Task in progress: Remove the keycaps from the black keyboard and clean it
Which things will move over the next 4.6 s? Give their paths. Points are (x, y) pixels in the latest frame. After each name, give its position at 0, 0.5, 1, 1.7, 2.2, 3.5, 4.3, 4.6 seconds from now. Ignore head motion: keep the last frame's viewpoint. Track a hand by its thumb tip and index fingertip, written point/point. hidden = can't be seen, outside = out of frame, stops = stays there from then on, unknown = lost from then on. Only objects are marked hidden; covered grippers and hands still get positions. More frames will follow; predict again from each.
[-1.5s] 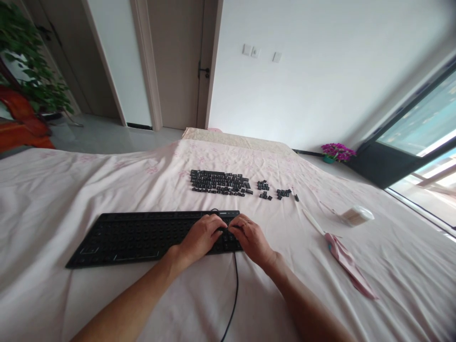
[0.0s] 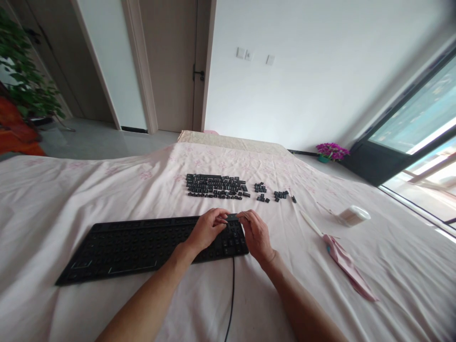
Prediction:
wire keycap puller: (237, 220) (252, 220) (293, 198) (295, 199) (251, 222) (240, 231) (241, 225) (242, 223)
black keycap: (227, 221) (241, 216) (284, 202) hidden hidden hidden hidden hidden
left hand: (224, 226)/(230, 214) (224, 218)/(225, 208) (220, 218)/(225, 216) (221, 218)/(225, 217) (226, 224)/(232, 224) (239, 235)/(235, 228) (237, 228)/(235, 233) (229, 227)/(236, 219)
right hand: (243, 219)/(236, 219) (243, 216)/(241, 216) (289, 202)/(287, 201) (288, 194)/(285, 197) (247, 212)/(239, 216) (238, 224)/(232, 230) (240, 224)/(232, 230) (245, 222)/(235, 217)

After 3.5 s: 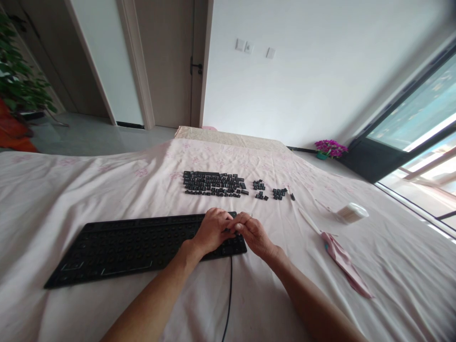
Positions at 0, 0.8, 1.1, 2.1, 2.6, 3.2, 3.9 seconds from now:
wire keycap puller: (238, 230) (239, 225) (240, 222) (238, 218) (250, 219) (271, 206) (290, 195)
black keycap: hidden hidden (231, 222) (231, 222) (237, 218) (288, 199) (286, 197)
left hand: (237, 233)/(233, 227) (235, 226)/(233, 231) (226, 226)/(234, 217) (227, 226)/(234, 217) (229, 227)/(235, 218) (230, 226)/(235, 223) (227, 216)/(232, 217)
right hand: (236, 223)/(230, 229) (238, 223)/(230, 229) (243, 221)/(233, 216) (235, 224)/(231, 222) (241, 220)/(238, 218) (293, 199)/(290, 197) (286, 198)/(284, 196)

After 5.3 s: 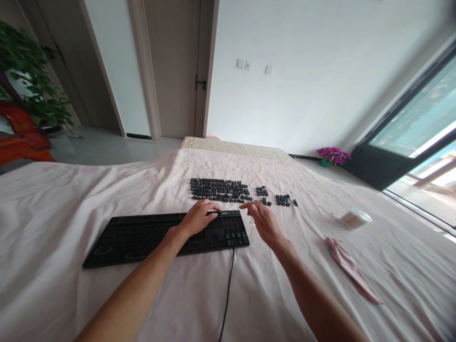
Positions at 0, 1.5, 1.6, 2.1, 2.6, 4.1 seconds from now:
left hand: (216, 214)/(221, 211) (232, 237)/(229, 233) (232, 238)/(229, 234) (233, 236)/(231, 234) (235, 234)/(229, 235) (225, 218)/(226, 211)
right hand: (251, 205)/(242, 210) (226, 233)/(224, 238) (226, 233)/(225, 238) (231, 231)/(227, 237) (237, 230)/(230, 234) (244, 214)/(242, 212)

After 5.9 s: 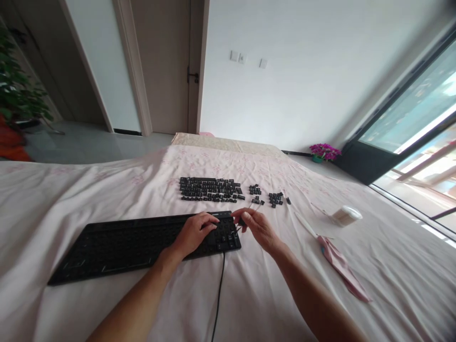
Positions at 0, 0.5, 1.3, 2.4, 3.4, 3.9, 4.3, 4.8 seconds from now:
wire keycap puller: (242, 221) (226, 234) hidden (229, 225) (288, 205) (290, 204) (289, 202) (267, 217)
black keycap: hidden hidden hidden (224, 226) (275, 208) (280, 208) (281, 206) hidden
left hand: (215, 225)/(220, 223) (215, 227)/(221, 228) (229, 236)/(221, 237) (220, 230)/(224, 216) (219, 228)/(223, 216) (219, 228)/(224, 219) (220, 228)/(224, 221) (220, 230)/(226, 224)
right hand: (243, 212)/(232, 216) (224, 229)/(219, 235) (222, 232)/(216, 240) (232, 221)/(221, 218) (278, 208)/(277, 208) (284, 208)/(284, 207) (282, 205)/(282, 206) (267, 205)/(255, 211)

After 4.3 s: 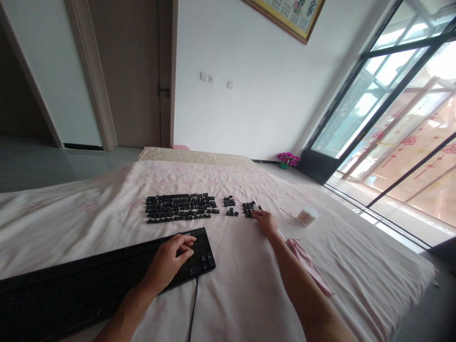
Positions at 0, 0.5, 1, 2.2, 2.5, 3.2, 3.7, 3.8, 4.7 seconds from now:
black keyboard: (112, 282) (112, 282) (112, 282) (94, 291) (93, 289) (98, 288) stops
wire keycap puller: (259, 210) (237, 229) (210, 251) (203, 254) (202, 252) (199, 247) (206, 242) (207, 241) (259, 207)
black keycap: hidden hidden hidden hidden hidden (192, 247) (194, 243) (196, 243) (255, 215)
left hand: (190, 250)/(195, 241) (190, 252)/(196, 243) (190, 254)/(197, 246) (205, 258)/(199, 258) (206, 251)/(204, 256) (196, 253)/(200, 247) (195, 248)/(193, 226) (196, 249)/(194, 227) (196, 249)/(200, 237)
right hand: (253, 214)/(254, 214) (236, 217)/(227, 224) (207, 250)/(203, 251) (201, 250)/(199, 256) (200, 252)/(197, 260) (205, 243)/(194, 248) (200, 243)/(199, 244) (200, 245)/(199, 244) (259, 214)/(258, 214)

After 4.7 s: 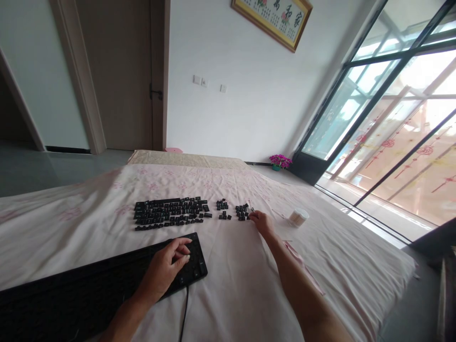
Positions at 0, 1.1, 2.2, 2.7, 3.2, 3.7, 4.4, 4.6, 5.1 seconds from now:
black keyboard: (105, 292) (105, 292) (60, 318) (63, 313) (66, 310) (74, 308) stops
wire keycap puller: (252, 210) (216, 246) (201, 261) (200, 262) (198, 262) (196, 261) (206, 249) (208, 250) (255, 215)
black keycap: hidden hidden hidden hidden hidden (195, 264) (194, 248) (196, 250) (254, 220)
left hand: (186, 256)/(191, 243) (185, 256)/(192, 251) (187, 261)/(194, 259) (202, 267)/(199, 265) (204, 259)/(202, 265) (201, 259)/(201, 258) (192, 249)/(193, 239) (193, 249)/(194, 238) (194, 251)/(199, 246)
right hand: (252, 217)/(251, 217) (216, 236)/(209, 241) (194, 261)/(191, 268) (198, 254)/(197, 265) (199, 259)/(197, 271) (199, 252)/(193, 260) (198, 256)/(197, 252) (201, 254)/(199, 251) (257, 221)/(255, 220)

